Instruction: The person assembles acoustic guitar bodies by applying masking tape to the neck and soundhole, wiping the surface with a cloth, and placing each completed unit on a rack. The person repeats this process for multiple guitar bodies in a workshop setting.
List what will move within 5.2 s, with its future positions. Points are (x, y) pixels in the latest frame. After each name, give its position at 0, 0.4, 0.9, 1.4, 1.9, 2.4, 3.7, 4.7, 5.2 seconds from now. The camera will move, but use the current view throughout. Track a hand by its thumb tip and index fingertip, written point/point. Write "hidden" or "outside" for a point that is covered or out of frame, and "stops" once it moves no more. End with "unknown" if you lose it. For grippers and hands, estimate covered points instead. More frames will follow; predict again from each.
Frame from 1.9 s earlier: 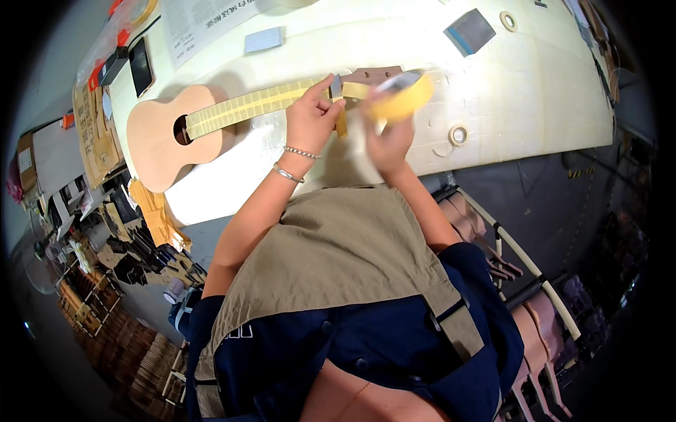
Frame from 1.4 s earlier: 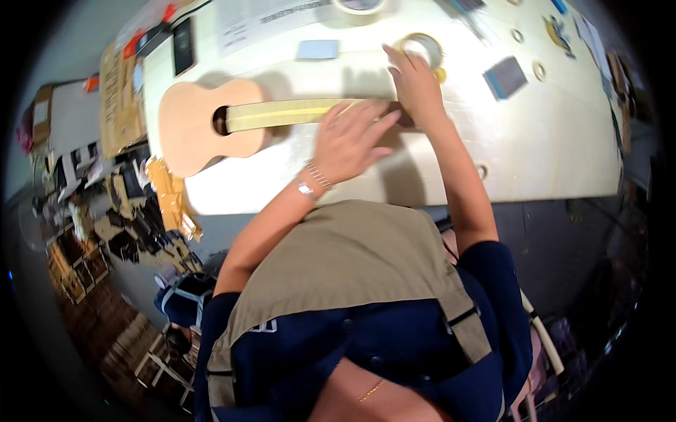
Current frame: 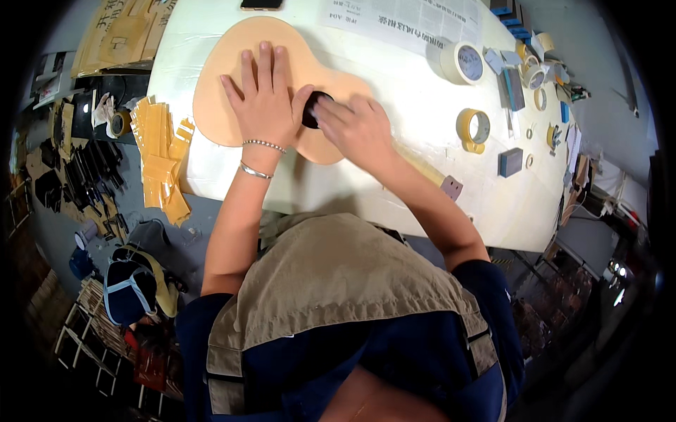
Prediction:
newspaper sheet: (401, 21) (401, 21) (401, 21) (401, 21) (401, 21) (401, 21) (401, 21) (420, 85) (411, 223)
left hand: (308, 84)/(281, 48) (300, 87)/(280, 52) (305, 103)/(301, 102) (161, 167)/(154, 170) (161, 164)/(140, 144) (161, 164)/(139, 140) (371, 58)/(378, 47) (418, 183)/(428, 156) (374, 242)/(400, 221)
right hand: (330, 129)/(322, 113) (319, 112)/(313, 103) (398, 135)/(403, 123) (408, 128)/(408, 121) (411, 128)/(411, 123) (411, 130)/(408, 124) (446, 79)/(466, 65) (453, 100)/(463, 103) (398, 197)/(371, 193)

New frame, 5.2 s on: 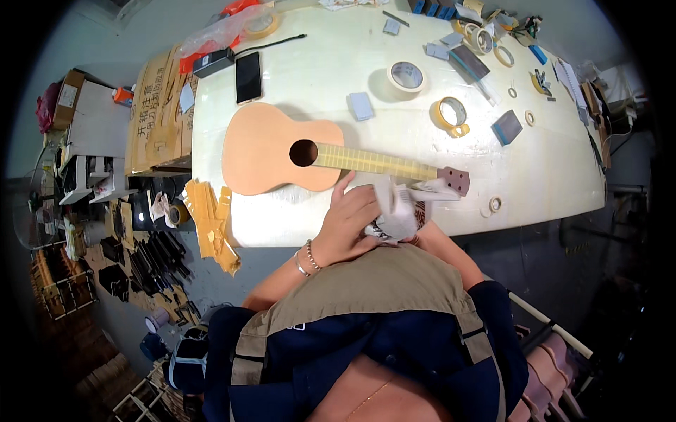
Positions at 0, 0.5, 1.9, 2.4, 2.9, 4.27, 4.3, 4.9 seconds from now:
small wooden guitar with pale yellow taped fretboard: (319, 155) (319, 155) (319, 155) (319, 155) (319, 155) (408, 157) stops
newspaper sheet: (401, 208) (291, 152) (297, 150) (293, 147) (293, 147) hidden hidden hidden
thin white tape roll: (494, 204) (494, 204) (494, 204) (494, 204) (494, 204) (463, 226) (461, 226) (459, 211)
left hand: (372, 233)/(381, 203) (299, 158)/(297, 122) (302, 160)/(303, 155) (310, 160)/(309, 149) (303, 168)/(301, 168) (347, 157)/(357, 166) (349, 157)/(362, 169) (397, 213)/(396, 203)
right hand: (383, 191)/(362, 198) (393, 146)/(391, 142) (392, 146)/(391, 143) (392, 144)/(391, 142) (390, 145)/(390, 142) (458, 227)/(458, 217) (451, 226)/(451, 216) (418, 206)/(444, 190)

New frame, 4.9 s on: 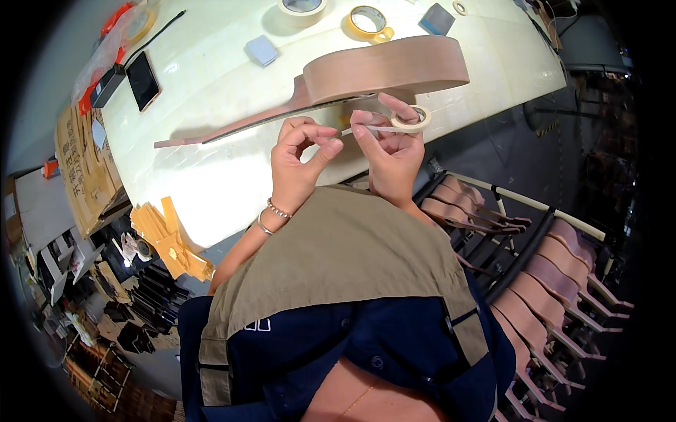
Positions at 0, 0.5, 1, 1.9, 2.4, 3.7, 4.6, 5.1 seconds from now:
small wooden guitar with pale yellow taped fretboard: (338, 79) (338, 79) (338, 79) (338, 79) (338, 79) (395, 29) (102, 77) (108, 71)
thin white tape roll: (411, 118) (488, 107) (483, 102) (472, 100) (470, 100) (473, 78) (473, 30) (483, 27)
left hand: (337, 144)/(332, 135) (203, 155)/(207, 156) (206, 148)/(210, 150) (211, 162)/(214, 141) (282, 135)/(298, 116) (376, 63)/outside (148, 180)/(155, 188) (182, 180)/(197, 190)
right hand: (359, 128)/(384, 99) (470, 100)/(495, 89) (462, 98)/(490, 89) (449, 95)/(478, 84) (445, 94)/(477, 84) (429, 65)/(488, 64) (347, 83)/outside (358, 54)/outside

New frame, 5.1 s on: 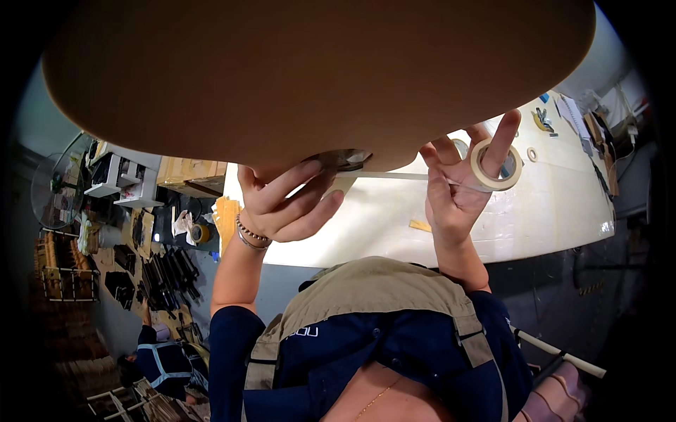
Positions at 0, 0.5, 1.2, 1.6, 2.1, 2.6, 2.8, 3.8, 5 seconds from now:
small wooden guitar with pale yellow taped fretboard: (325, 111) (336, 114) (325, 102) (203, 124) (338, 195) (344, 195) (344, 195) (342, 198) (340, 205)
thin white tape roll: (495, 165) (521, 170) (490, 158) (313, 167) (397, 206) (413, 221) (411, 222) (486, 234) (479, 234)
left hand: (324, 187)/(337, 193) (313, 185)/(347, 174) (325, 185)/(344, 166) (249, 174)/(240, 166) (338, 229)/(331, 213) (335, 229)/(331, 216) (332, 226)/(329, 217) (327, 226)/(332, 219) (419, 246)/(443, 230)
right hand: (431, 167)/(516, 115) (449, 159)/(545, 117) (425, 161)/(497, 113) (287, 195)/(306, 136) (400, 222)/(391, 188) (395, 219)/(412, 197) (398, 221)/(408, 198) (472, 229)/(491, 217) (465, 228)/(486, 217)

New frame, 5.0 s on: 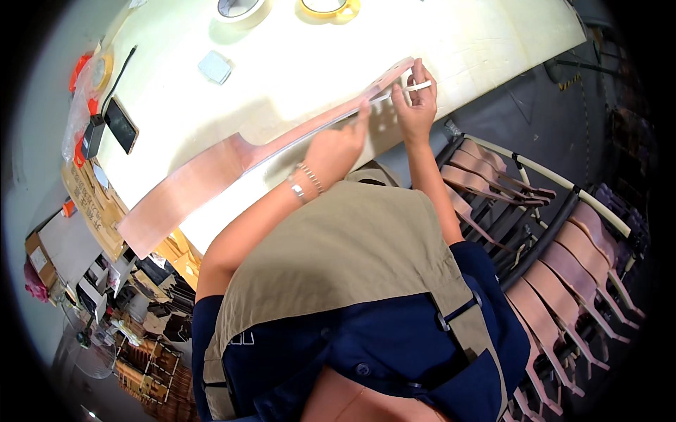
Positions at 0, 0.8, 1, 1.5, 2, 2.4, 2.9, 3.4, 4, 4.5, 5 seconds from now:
small wooden guitar with pale yellow taped fretboard: (222, 169) (209, 166) (213, 160) (220, 191) (234, 179) (224, 182) (231, 156) (421, 252) (450, 398) (475, 367) (473, 371)
thin white tape roll: (418, 87) (457, 130) (463, 77) (448, 68) stops
left hand: (344, 141)/(363, 107) (354, 109)/(349, 97) (312, 137)/(300, 121) (336, 143)/(318, 113) (244, 190)/(229, 173) (213, 207)/(197, 196) (167, 223)/(153, 214) (292, 252)/(294, 211) (349, 279)/(373, 264) (362, 269)/(380, 255) (366, 268)/(384, 256)
right hand: (395, 87)/(418, 60) (441, 115)/(456, 108) (449, 84)/(467, 70) (346, 122)/(341, 96) (355, 116)/(348, 91) (351, 121)/(353, 87) (282, 130)/(274, 129) (465, 394)/(489, 383) outside (492, 398)/(480, 391) (479, 414)/outside

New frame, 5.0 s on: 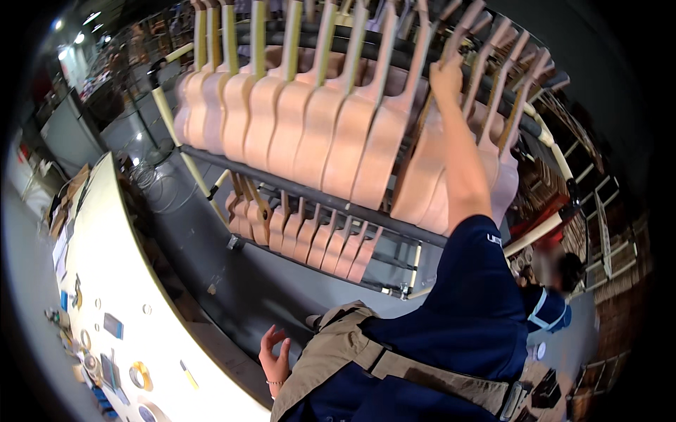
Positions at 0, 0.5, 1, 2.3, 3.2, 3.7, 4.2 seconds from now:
small wooden guitar with dark yellow taped fretboard: (431, 137) (333, 287) (205, 413) outside outside stops
left hand: (289, 341)/(274, 327) (280, 362)/(263, 353) outside outside outside (202, 416)/(191, 416) (205, 408)/(197, 413)
right hand: (438, 64)/(456, 52) (352, 90)/(351, 62) (128, 354)/(128, 364) (166, 372)/(173, 368) stops

